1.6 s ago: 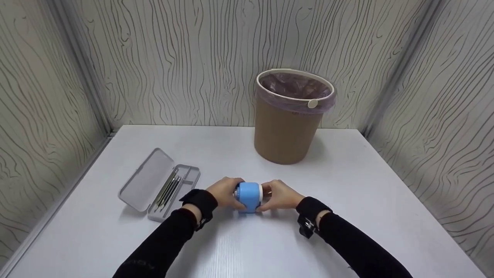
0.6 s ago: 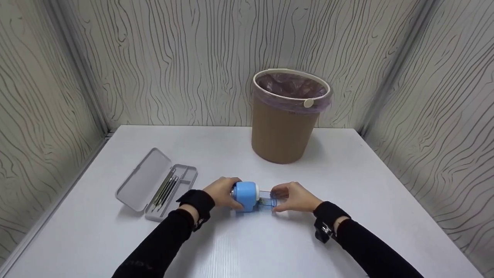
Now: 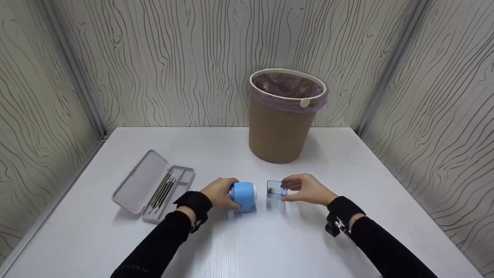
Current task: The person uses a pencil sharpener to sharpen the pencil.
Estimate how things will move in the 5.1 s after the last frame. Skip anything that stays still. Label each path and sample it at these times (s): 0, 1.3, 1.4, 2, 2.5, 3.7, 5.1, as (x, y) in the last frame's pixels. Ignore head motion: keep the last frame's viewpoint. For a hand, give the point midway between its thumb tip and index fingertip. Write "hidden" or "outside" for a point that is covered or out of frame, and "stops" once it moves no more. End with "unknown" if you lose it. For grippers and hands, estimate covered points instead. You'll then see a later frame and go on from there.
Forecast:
clear shavings drawer: (276, 190) (307, 89) (306, 87) hidden hidden hidden (293, 110)
right hand: (288, 197) (316, 95) (315, 94) (313, 86) (298, 84) (312, 83) (304, 119)

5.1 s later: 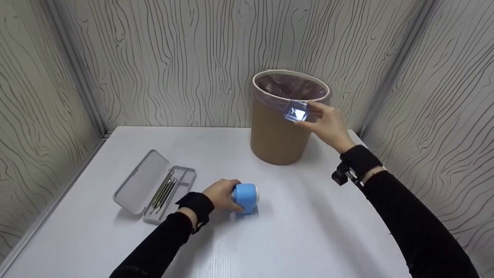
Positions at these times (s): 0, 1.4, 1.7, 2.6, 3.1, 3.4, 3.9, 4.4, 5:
clear shavings drawer: (296, 112) (266, 203) (263, 204) (261, 204) (258, 205) hidden hidden hidden hidden
right hand: (308, 121) (275, 208) (272, 208) (266, 209) (258, 210) stops

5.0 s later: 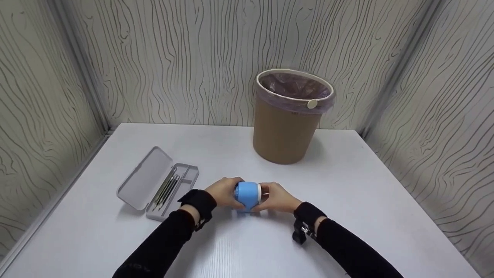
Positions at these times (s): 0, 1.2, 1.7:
blue pencil sharpener: (248, 196) (330, 172) hidden
left hand: (252, 203) (222, 171) unknown
right hand: (256, 208) (336, 188) unknown

